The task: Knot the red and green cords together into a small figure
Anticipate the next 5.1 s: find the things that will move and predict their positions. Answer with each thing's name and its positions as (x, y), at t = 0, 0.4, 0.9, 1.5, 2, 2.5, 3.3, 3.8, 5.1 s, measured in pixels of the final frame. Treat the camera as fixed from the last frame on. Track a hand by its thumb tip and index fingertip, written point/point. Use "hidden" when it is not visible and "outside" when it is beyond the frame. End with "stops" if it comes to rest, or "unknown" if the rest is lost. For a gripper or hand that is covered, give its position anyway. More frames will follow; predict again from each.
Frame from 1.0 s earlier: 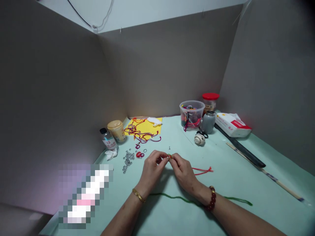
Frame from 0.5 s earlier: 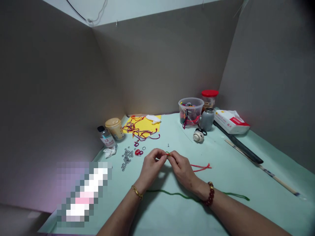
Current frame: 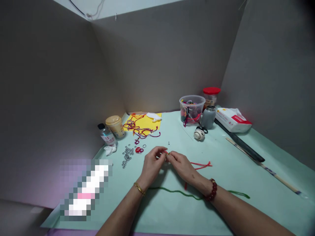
red and green knotted cord piece: (166, 154) (169, 155) (174, 158) (178, 157) (194, 142) (188, 146) (179, 157) (187, 158) (178, 161)
red cord: (201, 166) (201, 166) (201, 166) (201, 166) (201, 166) (179, 155) (168, 136) (188, 152) (184, 158)
left hand: (164, 153)/(166, 150) (167, 154)/(169, 156) (170, 157)/(174, 158) (175, 157)/(179, 157) (178, 154)/(176, 156) (172, 149)/(170, 153) (170, 137)/(168, 138) (188, 152)/(189, 153) (182, 163)/(177, 164)
right hand: (167, 156)/(171, 163) (170, 157)/(171, 164) (175, 157)/(176, 164) (179, 163)/(178, 167) (194, 147)/(198, 151) (189, 150)/(192, 155) (179, 162)/(181, 167) (182, 154)/(183, 161) (178, 162)/(180, 173)

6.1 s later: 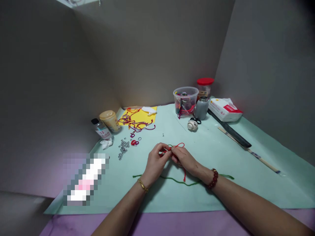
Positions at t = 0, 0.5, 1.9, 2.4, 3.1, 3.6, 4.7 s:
red and green knotted cord piece: (170, 149) (172, 151) (152, 144) (155, 146) (168, 152) stops
red cord: (179, 146) (176, 155) (160, 140) (161, 142) hidden hidden hidden
left hand: (171, 151)/(170, 151) (168, 151)/(170, 151) (151, 139)/(147, 141) (156, 142)/(151, 143) (167, 148)/(163, 149) (170, 151)/(167, 151) (170, 149)/(169, 151)
right hand: (171, 147)/(176, 160) (172, 144)/(175, 162) (167, 154)/(164, 153) (167, 152)/(166, 156) (170, 147)/(170, 153) (173, 147)/(171, 152) (173, 149)/(170, 152)

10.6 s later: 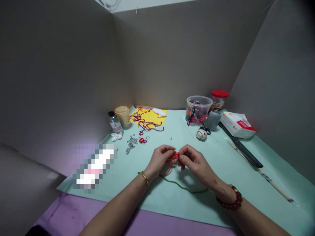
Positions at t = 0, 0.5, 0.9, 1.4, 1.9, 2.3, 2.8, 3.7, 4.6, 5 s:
red and green knotted cord piece: (176, 156) (165, 150) (171, 153) (176, 153) (176, 157) (170, 157) (171, 157) (169, 158) (175, 159) (179, 150)
left hand: (176, 152)/(175, 151) (165, 144)/(165, 142) (171, 147)/(172, 146) (172, 146)/(176, 150) (180, 155)/(177, 157) (173, 144)/(170, 148) (172, 144)/(172, 151) (172, 146)/(168, 152) (177, 153)/(173, 157) (168, 142)/(172, 148)
right hand: (179, 156)/(180, 158) (174, 169)/(171, 174) (174, 158)/(174, 163) (176, 154)/(180, 160) (172, 162)/(170, 166) (172, 161)/(173, 167) (172, 158)/(174, 167) (172, 164)/(167, 162) (171, 162)/(170, 164) (178, 150)/(180, 155)

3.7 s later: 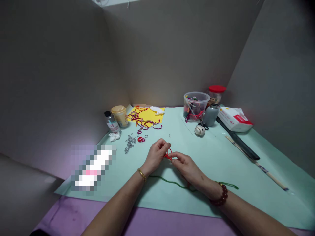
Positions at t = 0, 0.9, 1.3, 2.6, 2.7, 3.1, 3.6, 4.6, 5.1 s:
red and green knotted cord piece: (168, 155) (174, 156) (177, 147) (191, 136) (194, 133) (199, 129) (186, 137) (175, 150) (177, 149)
left hand: (170, 143)/(167, 150) (176, 150)/(172, 155) (167, 140)/(171, 146) (180, 152)/(180, 152) (177, 149)/(177, 149) (174, 149)/(175, 149) (161, 140)/(162, 143) (174, 145)/(173, 149) (176, 148)/(173, 153)
right hand: (171, 161)/(167, 160) (170, 159)/(169, 162) (177, 148)/(179, 152) (193, 138)/(199, 142) (196, 136)/(202, 139) (201, 132)/(208, 135) (191, 138)/(192, 142) (177, 152)/(178, 156) (178, 152)/(181, 157)

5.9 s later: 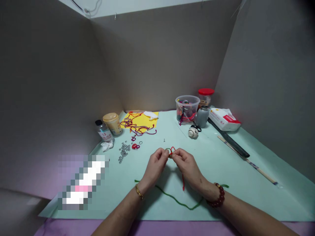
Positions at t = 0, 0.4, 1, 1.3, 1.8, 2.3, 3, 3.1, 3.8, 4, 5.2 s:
red and green knotted cord piece: (171, 153) (171, 153) (171, 154) (171, 153) (171, 157) (173, 160) (169, 157) (171, 155) (180, 151) (176, 154) (173, 151)
left hand: (169, 150)/(166, 159) (172, 152)/(169, 161) (173, 153)/(168, 160) (172, 154)/(166, 160) (174, 161)/(167, 165) (172, 160)/(171, 171) (164, 155)/(169, 161) (162, 152)/(165, 153) (177, 154)/(178, 155) (179, 159)/(182, 160) (172, 150)/(172, 155)
right hand: (172, 155)/(173, 160) (173, 156)/(172, 161) (174, 157)/(173, 161) (173, 157)/(173, 162) (174, 161)/(173, 161) (178, 170)/(178, 163) (172, 159)/(171, 161) (174, 158)/(172, 160) (175, 155)/(173, 157) stops

